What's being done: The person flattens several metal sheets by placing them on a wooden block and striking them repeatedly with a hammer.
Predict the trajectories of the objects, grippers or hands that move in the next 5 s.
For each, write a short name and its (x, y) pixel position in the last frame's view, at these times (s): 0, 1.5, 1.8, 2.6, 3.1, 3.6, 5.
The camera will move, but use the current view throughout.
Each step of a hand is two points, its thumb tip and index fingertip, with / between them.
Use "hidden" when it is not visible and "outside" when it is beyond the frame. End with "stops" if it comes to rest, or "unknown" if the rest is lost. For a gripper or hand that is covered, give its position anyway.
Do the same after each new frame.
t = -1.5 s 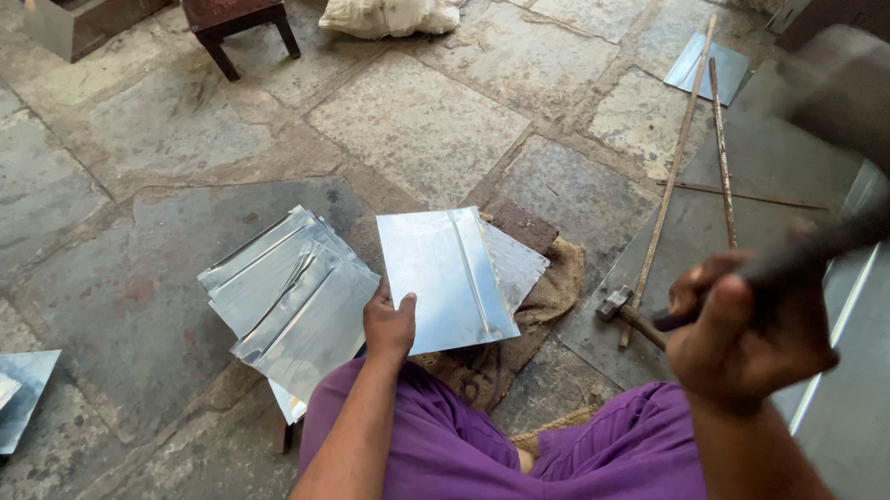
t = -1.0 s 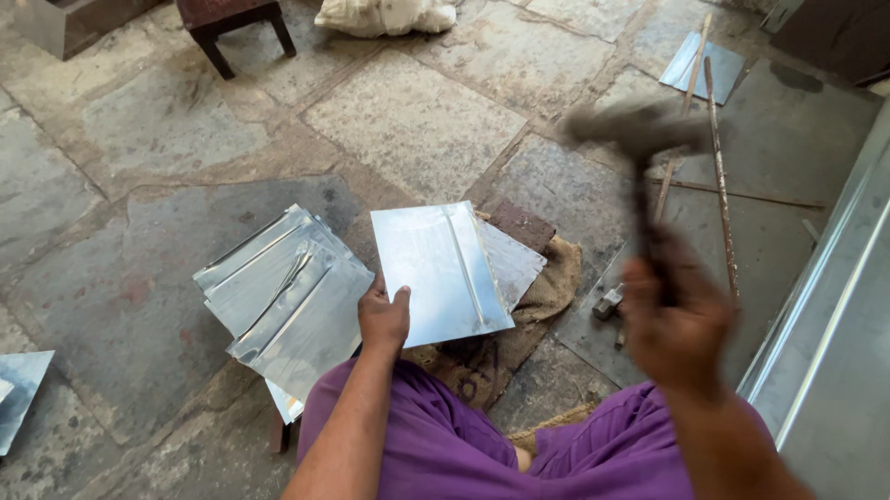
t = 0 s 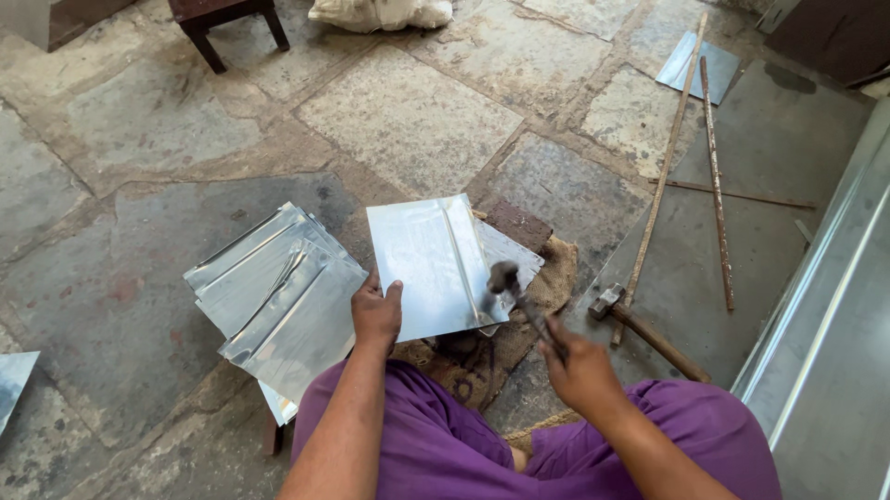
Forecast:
ball-peen hammer: (523, 301) (616, 282) (524, 316) (533, 295) (523, 308) (549, 304) (527, 280)
ridged metal sheet: (434, 267) (428, 266) (424, 265) (433, 273) (433, 273) (437, 279) (439, 289)
left hand: (398, 283)/(387, 260) (393, 284)/(381, 270) (392, 283)/(381, 268) (396, 287)/(384, 269) (396, 288)/(385, 270) (399, 293)/(388, 275) (412, 307)/(377, 289)
right hand: (538, 340)/(541, 305) (603, 345)/(625, 308) (543, 359)/(547, 324) (540, 329)/(551, 295) (525, 333)/(531, 306) (533, 327)/(536, 300) (532, 304)/(541, 274)

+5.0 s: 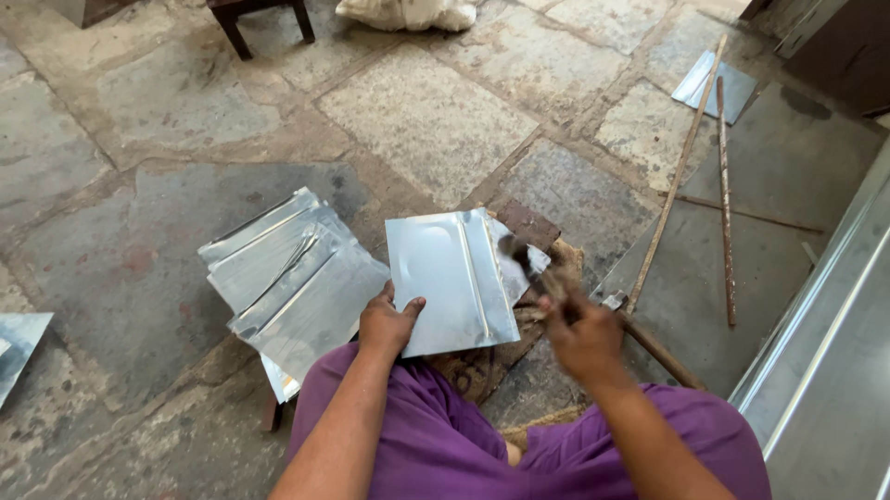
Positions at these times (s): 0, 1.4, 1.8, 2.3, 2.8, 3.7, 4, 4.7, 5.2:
ball-peen hammer: (540, 278) (636, 221) (529, 292) (662, 296) (785, 242) (526, 268) (679, 174) (734, 202) (613, 155)
ridged metal sheet: (451, 282) (455, 297) (455, 298) (456, 304) (459, 301) (457, 302) (459, 300) stops
left hand: (423, 298)/(389, 278) (425, 322)/(389, 282) (427, 324)/(387, 284) stops
right hand: (543, 301)/(554, 273) (622, 275)/(616, 259) (535, 303)/(543, 280) (621, 307)/(614, 291) (694, 298)/(685, 267) (529, 283)/(538, 263) (641, 252)/(651, 210) (662, 264)/(680, 217) (610, 223)/(616, 190)

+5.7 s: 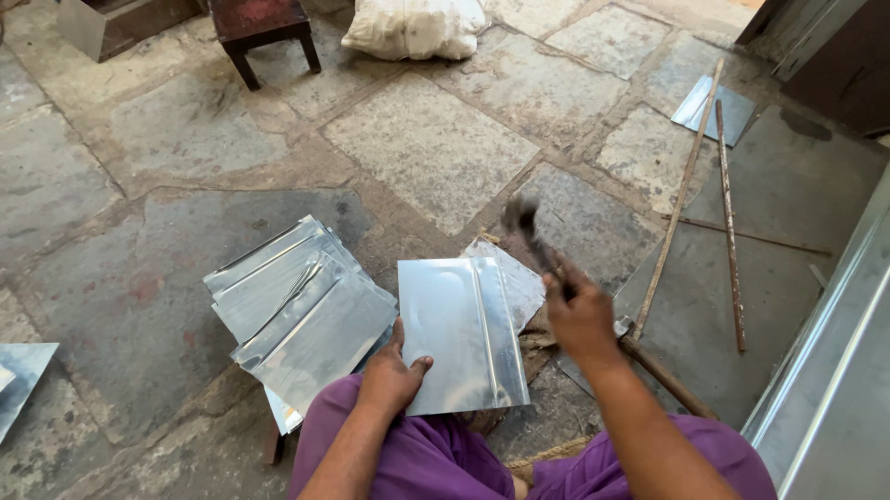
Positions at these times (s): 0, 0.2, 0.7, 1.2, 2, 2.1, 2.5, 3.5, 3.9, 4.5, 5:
ball-peen hammer: (538, 250) (595, 211) (551, 242) (538, 281) (590, 303) (610, 311) (659, 327) (611, 305) (562, 329) (535, 343) (644, 335)
ridged metal sheet: (462, 335) (464, 335) (464, 335) (462, 335) (485, 313) (489, 307) (508, 273) (469, 293) (463, 283) (462, 282) (468, 289)
left hand: (429, 360)/(392, 318) (430, 359)/(394, 317) (432, 359)/(395, 318) (428, 359)/(393, 318) (453, 326)/(454, 332) (454, 307)/(450, 319) (433, 270)/(445, 256) (438, 307)/(412, 309) stops
right hand: (546, 283)/(555, 260) (585, 265)/(588, 238) (550, 280)/(555, 261) (540, 300)/(550, 285) (588, 330)/(584, 319) (605, 336)/(600, 333) (648, 331)/(642, 338) (600, 358)/(617, 319) (551, 362)/(556, 337) (542, 370)/(547, 345) (592, 360)/(600, 346)

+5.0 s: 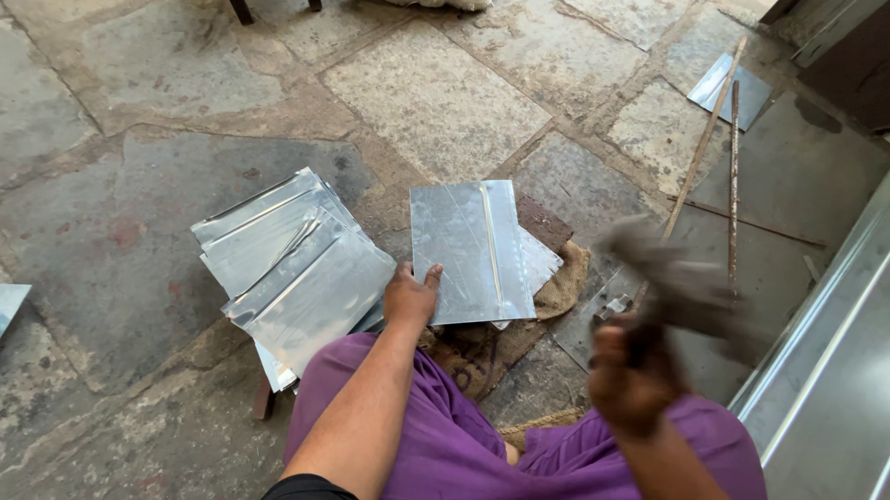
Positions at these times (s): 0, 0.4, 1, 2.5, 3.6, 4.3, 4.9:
ball-peen hammer: (661, 306) (623, 245) (622, 247) (695, 295) (701, 224) (724, 235) (733, 234)
ridged metal sheet: (470, 251) (473, 254) (474, 265) (478, 279) (479, 286) (481, 294) (481, 300)
left hand: (440, 266)/(409, 266) (441, 270)/(409, 266) (441, 275)/(415, 274) (457, 304)/(414, 279) (459, 311)/(406, 267) (462, 318)/(408, 275) (462, 323)/(407, 279)
right hand: (605, 328)/(613, 314) (614, 316)/(633, 282) (612, 310)/(625, 274) (633, 313)/(624, 306) (641, 287)/(655, 259) (636, 277)/(647, 255) (628, 272)/(639, 250)

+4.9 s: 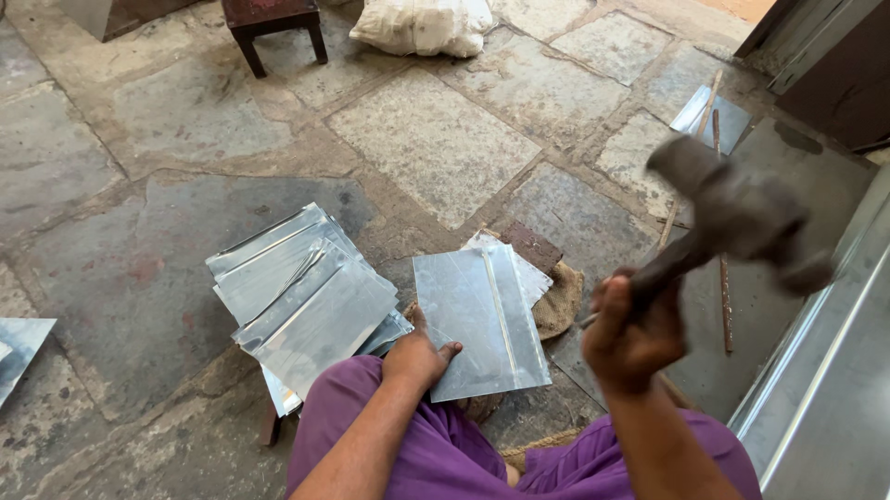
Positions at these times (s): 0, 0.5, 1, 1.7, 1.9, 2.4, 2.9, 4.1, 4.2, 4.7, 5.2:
ball-peen hammer: (699, 247) (643, 191) (545, 221) (545, 243) (520, 242) (523, 245) (541, 254) (574, 230) (596, 230) (577, 221) (577, 222)
ridged metal sheet: (478, 322) (481, 319) (482, 319) (482, 320) (481, 321) (482, 325) (479, 324) (460, 311) (461, 309) (459, 306) (463, 300)
left hand: (460, 346)/(407, 304) (460, 344)/(410, 303) (461, 343)/(411, 301) (461, 345)/(411, 301) (461, 343)/(412, 300) (461, 345)/(412, 303) (460, 348)/(410, 306) (425, 318)/(415, 322) (426, 316)/(415, 321) (423, 317)/(415, 319) (429, 313)/(428, 309)
right hand: (606, 287)/(616, 266) (603, 261)/(613, 238) (552, 273)/(563, 244) (547, 284)/(552, 257) (531, 273)/(536, 248) (533, 280)/(540, 252) (545, 292)/(550, 265) (582, 281)/(595, 252) (589, 281)/(605, 257) (572, 271)/(588, 246) (576, 270)/(590, 243)

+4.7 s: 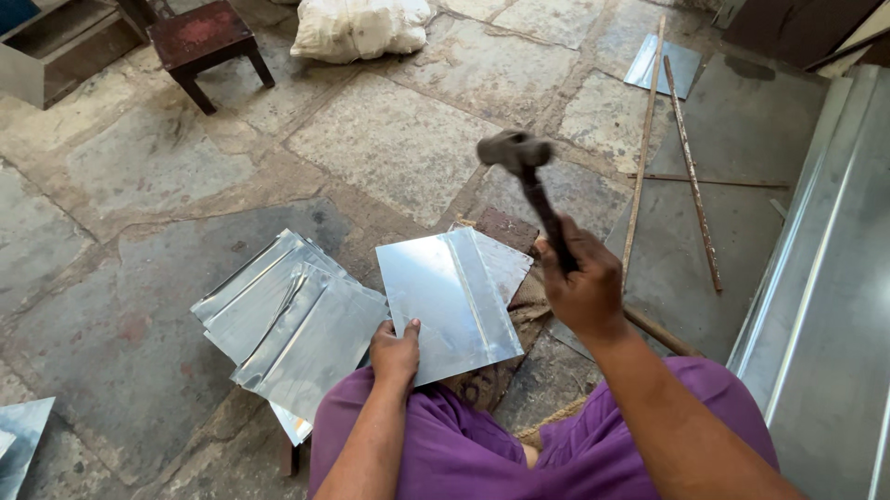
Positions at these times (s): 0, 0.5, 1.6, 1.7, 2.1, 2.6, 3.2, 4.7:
ball-peen hammer: (538, 201) (539, 202) (519, 276) (535, 257) (510, 290) (538, 276) (521, 302) (592, 302)
ridged metal sheet: (446, 306) (450, 298) (443, 293) (442, 296) (435, 296) (432, 296) (430, 295) (464, 289)
right hand: (542, 251)/(553, 224) (547, 249)/(555, 221) (532, 311)/(539, 293) (541, 289)/(549, 271) (521, 316)/(519, 302) (543, 306)/(539, 288) (539, 334)/(546, 321) (588, 311)/(586, 317)

